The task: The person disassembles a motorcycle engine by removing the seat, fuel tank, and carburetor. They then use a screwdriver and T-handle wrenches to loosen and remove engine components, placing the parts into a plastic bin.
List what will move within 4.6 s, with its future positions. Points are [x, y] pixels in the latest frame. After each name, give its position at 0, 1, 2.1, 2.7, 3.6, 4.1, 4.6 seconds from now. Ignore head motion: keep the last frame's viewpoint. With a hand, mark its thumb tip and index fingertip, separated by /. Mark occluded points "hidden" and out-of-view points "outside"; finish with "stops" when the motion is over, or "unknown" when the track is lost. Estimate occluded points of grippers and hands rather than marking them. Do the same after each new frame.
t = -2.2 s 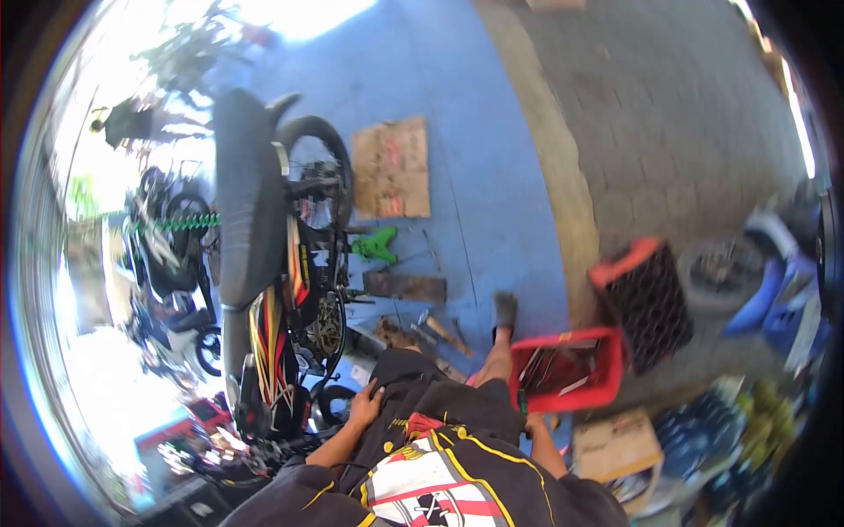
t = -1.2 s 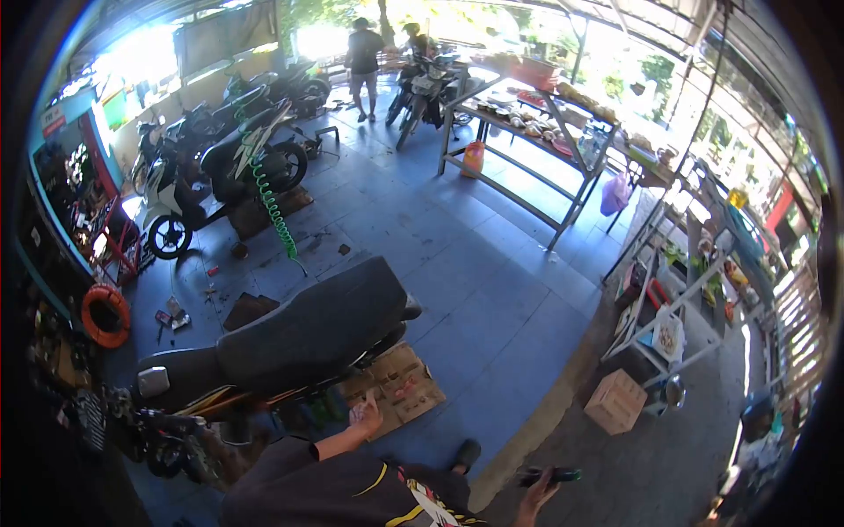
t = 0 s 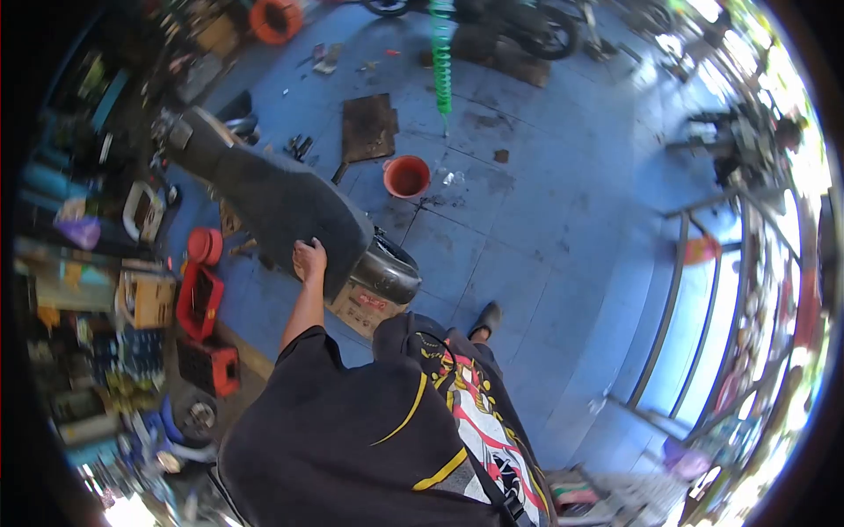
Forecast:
green-handled screwdriver: hidden hidden hidden hidden [424, 119] [308, 255] [275, 275]
left hand: [315, 239]/[305, 244] [349, 197]/[330, 201] [474, 209]/[472, 221] [471, 200]/[471, 213] [538, 282]/[544, 288] [504, 403]/[511, 403] [379, 418]/[382, 423]
right hand: [507, 452]/[509, 457] [555, 138]/[559, 142] [558, 99]/[560, 100] [541, 87]/[545, 86] [433, 126]/[443, 127] [321, 261]/[312, 242] [282, 287]/[278, 268]

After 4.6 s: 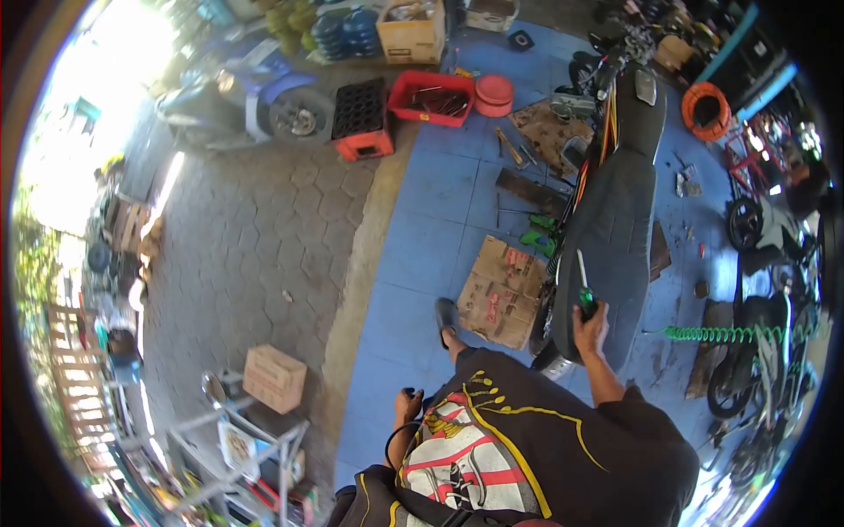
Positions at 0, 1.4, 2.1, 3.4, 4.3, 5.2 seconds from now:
green-handled screwdriver: [585, 295] [362, 138] hidden [497, 266] [623, 324] [623, 316]
round pink plastic stool: [493, 95] [493, 95] [503, 77] [330, 393] [513, 517] [734, 303]
left hand: [420, 392]/[410, 390] [369, 136]/[358, 140] [384, 109]/[375, 111] [500, 277]/[496, 268] [624, 331]/[614, 320] [626, 332]/[618, 322]
right hand: [575, 306]/[592, 298] [487, 108]/[495, 118] [506, 78]/[512, 85] [329, 378]/[333, 393] [496, 520]/[504, 522] [733, 322]/[740, 316]

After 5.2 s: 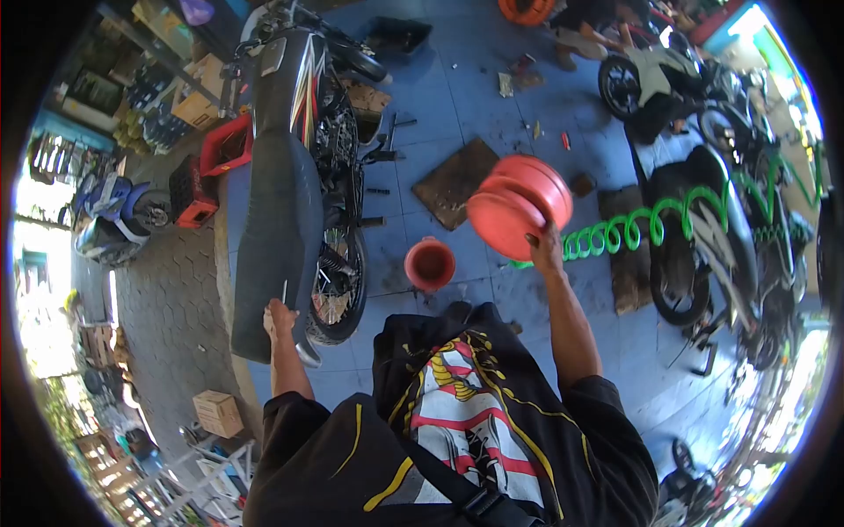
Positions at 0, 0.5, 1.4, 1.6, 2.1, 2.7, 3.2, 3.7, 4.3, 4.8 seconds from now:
green-handled screwdriver: [283, 299] [374, 269] [353, 46] [356, 49] [345, 86] [373, 105] [392, 107] [418, 128] [419, 138] [419, 138]
round pink plastic stool: [518, 207] [606, 205] [421, 70] [439, 101] [451, 135] [450, 168] [449, 160] stops
left hand: [297, 313]/[281, 306] [354, 279]/[358, 295] [385, 109]/[389, 122] [386, 99]/[392, 110] [370, 118]/[369, 123] [381, 132]/[377, 136] [383, 127]/[385, 136] [334, 115]/[322, 118] [324, 118]/[313, 118] [326, 116]/[311, 118]
right hand: [527, 235]/[544, 220] [608, 180]/[628, 173] [434, 63]/[420, 62] [446, 92]/[433, 95] [459, 119]/[451, 127] [457, 155]/[459, 160] [405, 137]/[396, 144] [433, 150]/[429, 151] [394, 157]/[387, 150] [413, 155]/[410, 153]

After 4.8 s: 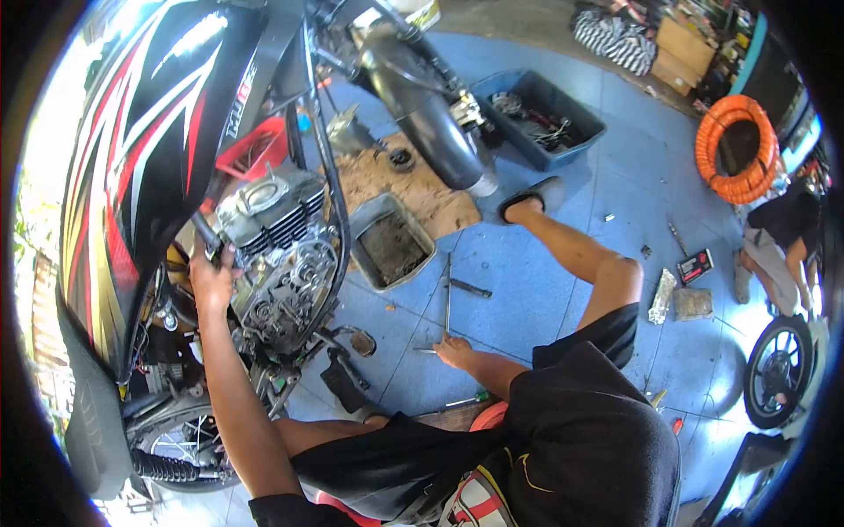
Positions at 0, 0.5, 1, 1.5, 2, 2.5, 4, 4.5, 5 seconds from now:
metal T-handle wrench: [447, 306] [461, 311] [486, 303] [367, 281] [307, 309] [309, 293] [319, 297] [326, 313] [372, 282]
silver carburetor: [218, 256] [214, 263] [209, 271] [204, 281] [202, 286] [200, 280] [195, 287] [195, 287] [202, 270]
left hand: [232, 245]/[208, 230] [221, 233]/[195, 226] [216, 239]/[204, 237] [219, 276]/[231, 257] [222, 266]/[220, 260] [218, 258]/[209, 247] [239, 257]/[245, 262] [224, 270]/[238, 266] [209, 261]/[196, 259]
right hand: [444, 354]/[442, 346] [474, 344]/[476, 334] [518, 334]/[506, 339] [414, 346]/[402, 344] [306, 371]/[305, 366] [286, 380]/[286, 362] [354, 373]/[316, 358] [366, 375]/[373, 299] [457, 332]/[433, 325]

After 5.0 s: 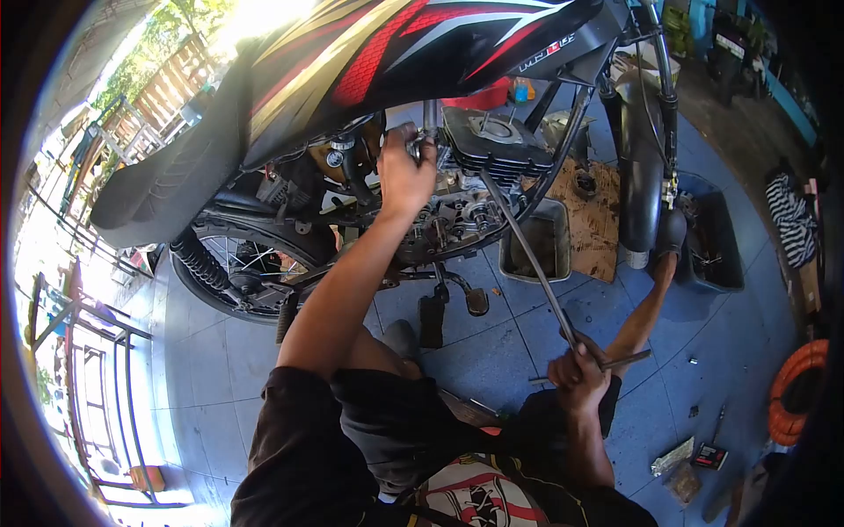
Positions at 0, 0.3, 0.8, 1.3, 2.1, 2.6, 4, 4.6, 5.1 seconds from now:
metal T-handle wrench: [534, 263] [572, 316] [559, 319] [541, 327] [536, 327] [513, 231] [495, 221] [525, 236] [531, 264]
silver carburetor: [410, 142] [408, 137] [411, 136] [415, 128] [409, 136] [404, 147] [391, 154] [413, 145] [421, 144]
left hand: [427, 142]/[412, 131] [422, 139]/[412, 120] [429, 140]/[426, 126] [441, 135]/[423, 128] [431, 141]/[425, 131] [417, 147]/[417, 128] [489, 193]/[498, 207] [428, 150]/[416, 141] [439, 137]/[425, 143]
right hand: [580, 349]/[564, 331] [594, 373]/[584, 363] [580, 364]/[572, 360] [561, 358]/[552, 359] [554, 357]/[549, 360] [569, 302]/[565, 286] [514, 359]/[511, 331] [565, 305]/[546, 297] [564, 354]/[553, 342]

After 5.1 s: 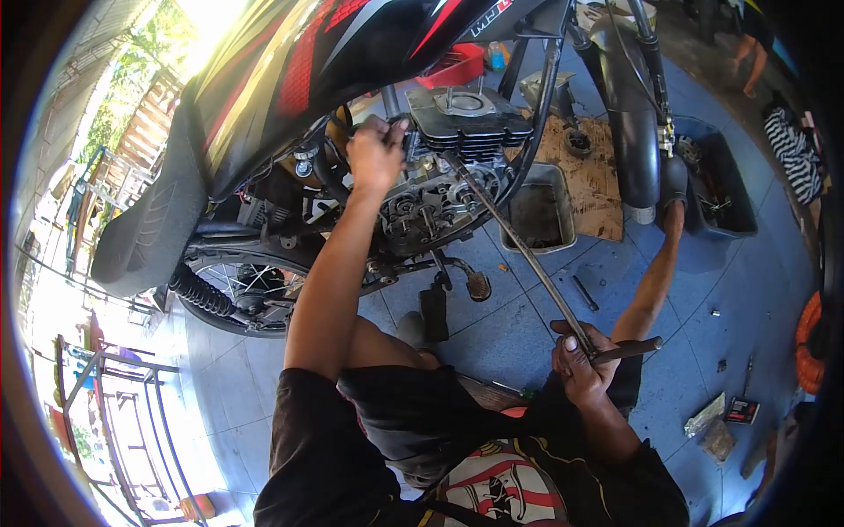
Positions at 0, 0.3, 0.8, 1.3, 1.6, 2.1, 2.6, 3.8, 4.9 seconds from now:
metal T-handle wrench: [521, 245] [538, 264] [530, 266] [532, 280] [527, 286] [527, 284] [513, 269] [443, 233] [392, 238]
left hand: [404, 124]/[391, 133] [396, 119]/[380, 131] [406, 125]/[394, 134] [403, 127]/[386, 123] [405, 123]/[390, 116] [401, 123]/[397, 108] [401, 124]/[393, 106] [427, 132]/[384, 98] [410, 138]/[390, 104]
right hand: [569, 339]/[556, 326] [581, 351]/[573, 338] [569, 348]/[561, 338] [570, 357]/[562, 345] [566, 361]/[556, 351] [564, 362]/[557, 349] [558, 354]/[549, 341] [465, 307]/[476, 277] [371, 306]/[379, 292]

